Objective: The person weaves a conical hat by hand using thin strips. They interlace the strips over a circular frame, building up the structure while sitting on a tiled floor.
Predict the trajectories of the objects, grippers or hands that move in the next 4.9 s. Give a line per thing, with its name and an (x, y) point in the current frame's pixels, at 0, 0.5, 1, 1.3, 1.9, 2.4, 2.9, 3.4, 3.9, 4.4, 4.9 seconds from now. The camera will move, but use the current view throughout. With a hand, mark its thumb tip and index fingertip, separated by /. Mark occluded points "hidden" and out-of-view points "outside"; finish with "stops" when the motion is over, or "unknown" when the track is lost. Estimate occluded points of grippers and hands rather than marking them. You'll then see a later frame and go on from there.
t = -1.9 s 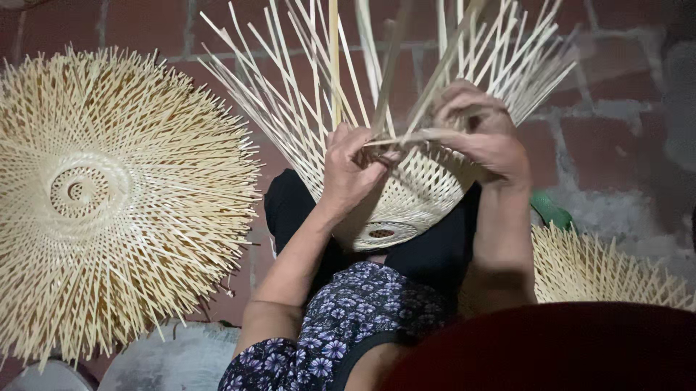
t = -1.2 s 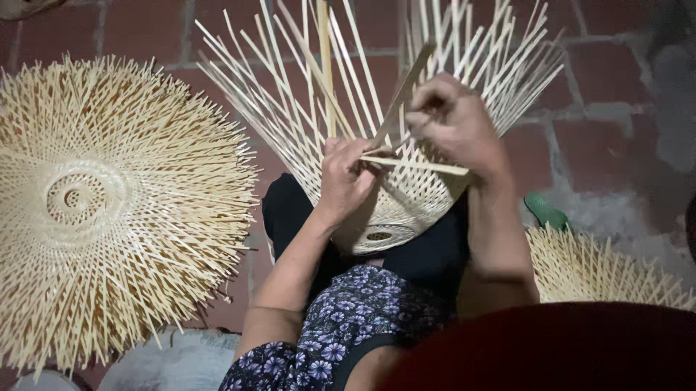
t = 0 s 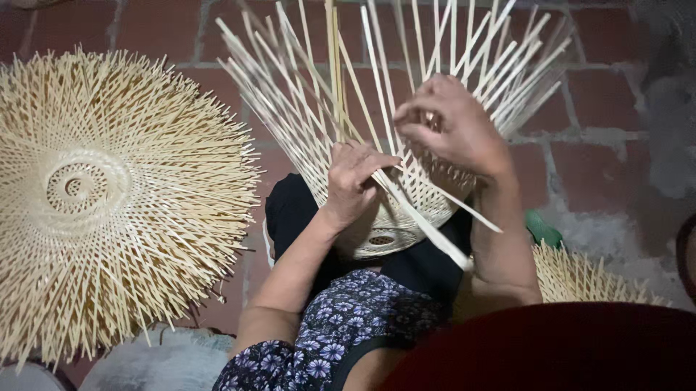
left hand: (395, 169)/(395, 159) (397, 164)/(388, 156) (409, 158)/(405, 152) (435, 172)/(432, 159) (413, 165)/(408, 159) (409, 162)/(404, 155) (398, 158)/(390, 152) (380, 144)/(371, 133) (395, 160)/(382, 143) (404, 162)/(399, 158) (403, 163)/(400, 158)
right hand: (403, 131)/(406, 118) (397, 135)/(399, 128) (423, 102)/(433, 113) (441, 115)/(447, 134) (434, 134)/(436, 122) (414, 141)/(422, 133) (437, 108)/(437, 97) (430, 120)/(439, 105) (434, 123)/(436, 128) (412, 117)/(431, 100) (394, 136)/(403, 117)

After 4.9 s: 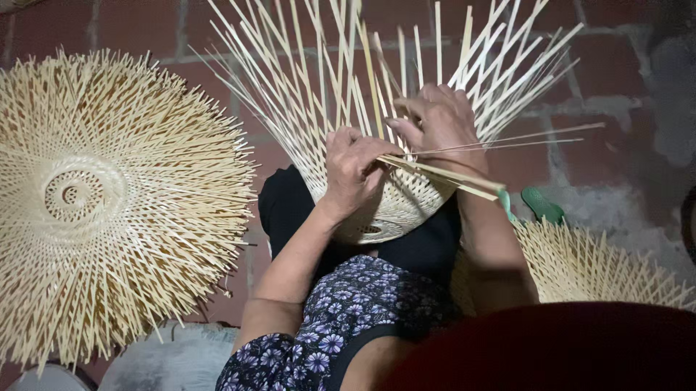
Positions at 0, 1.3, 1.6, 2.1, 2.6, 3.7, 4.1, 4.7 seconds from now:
left hand: (400, 156)/(397, 152) (389, 154)/(389, 151) (395, 155)/(394, 152) (396, 149)/(382, 138) (387, 152)/(374, 143) (348, 130)/(336, 113) (352, 141)/(351, 143) (398, 153)/(377, 119)
right hand: (390, 129)/(399, 109) (403, 113)/(407, 105) (388, 133)/(401, 118) (403, 119)/(414, 115) (404, 112)/(410, 104) (402, 111)/(414, 119) (432, 99)/(431, 112) (428, 114)/(435, 113)

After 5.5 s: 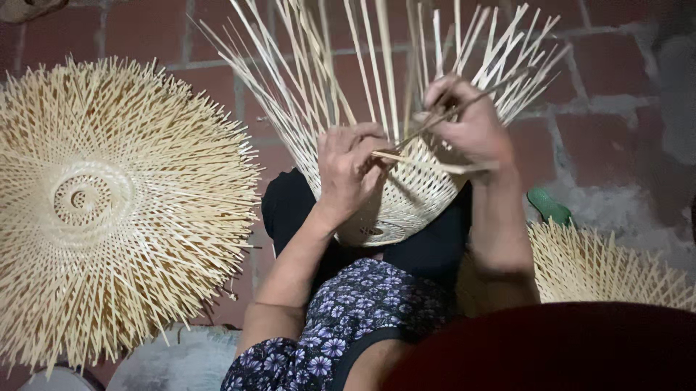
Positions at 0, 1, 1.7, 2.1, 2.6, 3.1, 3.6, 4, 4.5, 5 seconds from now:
left hand: (398, 153)/(389, 147) (397, 159)/(396, 146) (399, 163)/(392, 154) (389, 152)/(389, 141) (389, 153)/(391, 148) (390, 157)/(387, 147) (398, 164)/(392, 158) (390, 152)/(381, 147) (349, 129)/(347, 125) (398, 151)/(383, 135)
right hand: (414, 118)/(419, 114) (418, 113)/(429, 110) (392, 136)/(396, 121) (409, 115)/(422, 111) (411, 108)/(428, 105) (399, 117)/(407, 111) (386, 135)/(402, 117) (408, 123)/(410, 119) (414, 110)/(422, 120) (435, 115)/(428, 110)

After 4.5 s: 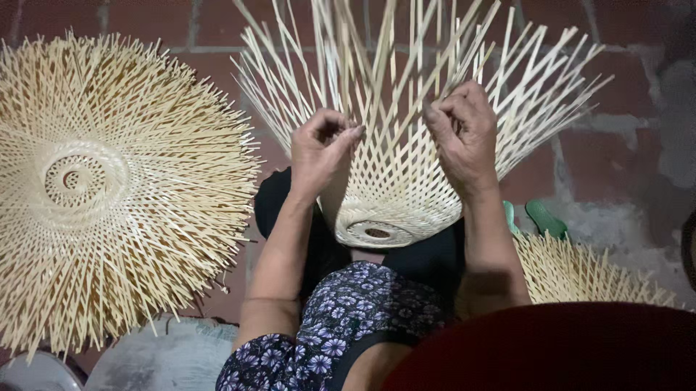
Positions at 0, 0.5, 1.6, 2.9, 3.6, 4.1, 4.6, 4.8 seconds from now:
left hand: (356, 126)/(354, 122) (405, 151)/(391, 134) (413, 167)/(406, 153) (415, 166)/(408, 158) (405, 160)/(400, 149) (409, 162)/(407, 148) (403, 158)/(399, 147) (405, 154)/(395, 143)
right hand: (425, 110)/(431, 121) (442, 117)/(436, 112) (421, 148)/(429, 141) (417, 145)/(419, 129) (426, 126)/(439, 109) (412, 125)/(424, 116) (410, 140)/(416, 136) (424, 134)/(429, 129)

